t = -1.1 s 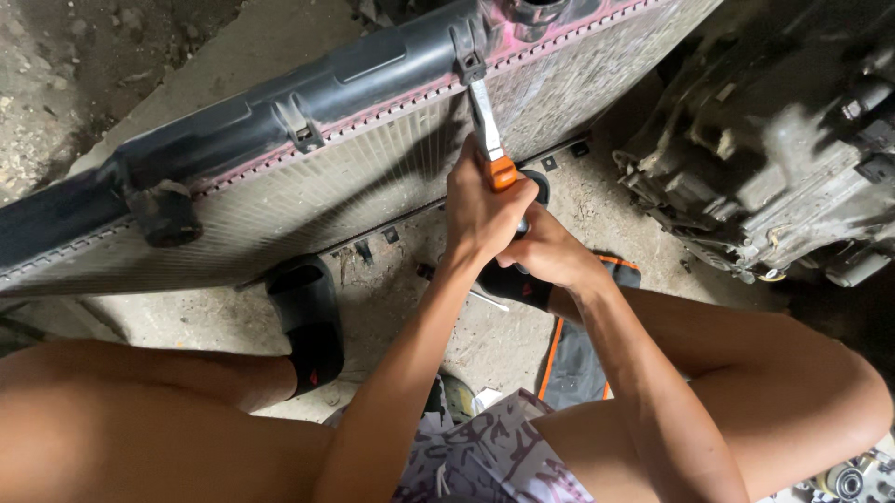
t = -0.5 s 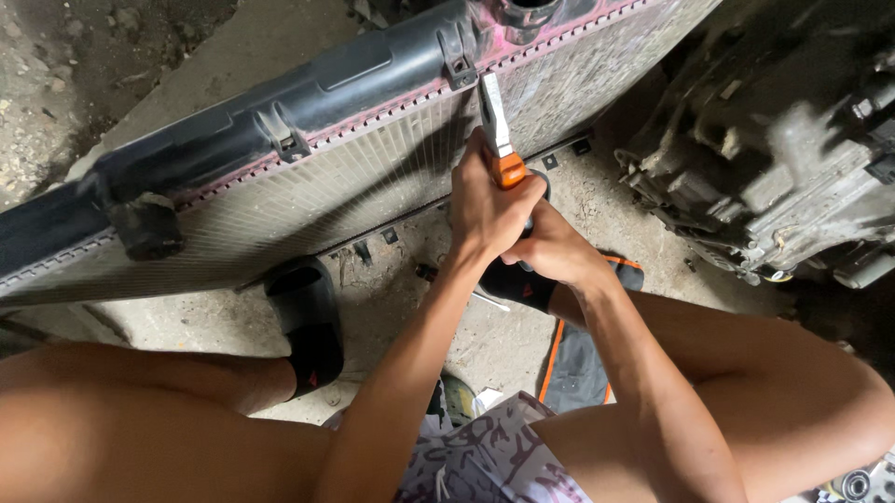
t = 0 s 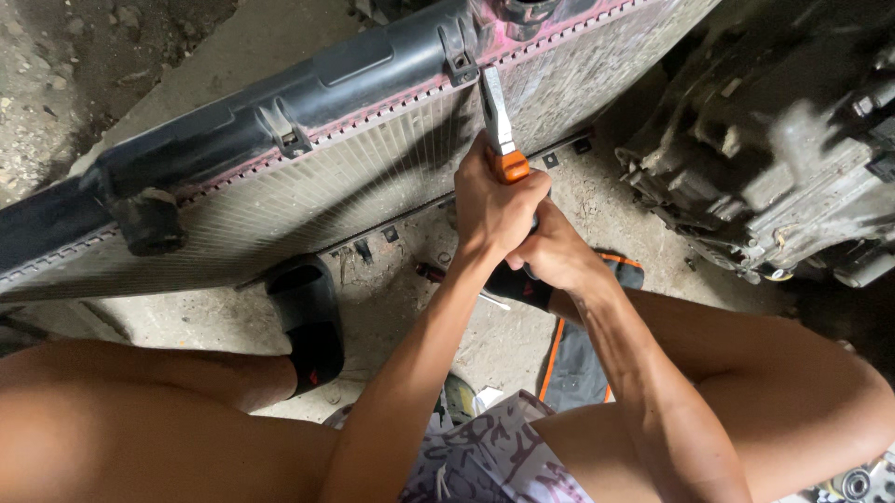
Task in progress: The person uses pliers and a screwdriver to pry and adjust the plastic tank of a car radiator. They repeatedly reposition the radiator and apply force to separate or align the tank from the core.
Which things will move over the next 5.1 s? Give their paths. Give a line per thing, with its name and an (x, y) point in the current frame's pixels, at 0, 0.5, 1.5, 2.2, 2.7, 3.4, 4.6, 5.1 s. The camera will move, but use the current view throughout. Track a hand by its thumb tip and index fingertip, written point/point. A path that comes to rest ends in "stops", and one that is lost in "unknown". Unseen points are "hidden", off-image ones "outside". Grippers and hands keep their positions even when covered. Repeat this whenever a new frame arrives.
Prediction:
car radiator with black plastic tank: (333, 161) (333, 161) (333, 161) (333, 161) (333, 161) (333, 161) (319, 171) (288, 223)
pliers with orange and black handles: (510, 165) (511, 164) (529, 156) (482, 242) (426, 303) (510, 239) (741, 167) (601, 181)
left hand: (540, 173)/(516, 164) (540, 173)/(518, 161) (554, 164)/(536, 161) (515, 232)/(505, 215) (448, 305)/(436, 290) (550, 244)/(538, 213) (333, 138)/outside (319, 203)/(328, 106)
right hand: (510, 254)/(506, 201) (505, 256)/(504, 201) (519, 241)/(515, 182) (482, 310)/(496, 300) (598, 358)/(601, 281) (534, 307)/(550, 248) (665, 250)/(684, 194) (579, 256)/(590, 227)

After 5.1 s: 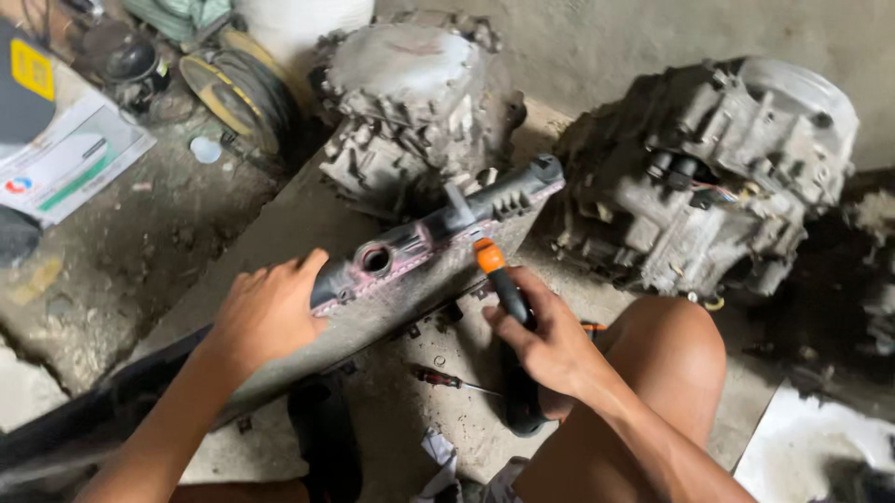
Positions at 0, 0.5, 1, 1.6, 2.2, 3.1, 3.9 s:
pliers with orange and black handles: (491, 261) (480, 226) (447, 225) (443, 222) (458, 203) (399, 239) (358, 264)
left hand: (320, 322)/(320, 259) (357, 315)/(337, 265) (365, 321)/(345, 265) (373, 317)/(341, 271) (371, 318)/(341, 271) (361, 324)/(328, 270) (333, 312)/(325, 285)
right hand: (492, 311)/(498, 292) (494, 251)/(494, 231) (462, 279)/(452, 198) (472, 279)/(457, 199) (479, 266)/(471, 197) (431, 309)/(421, 235) (387, 331)/(378, 258)

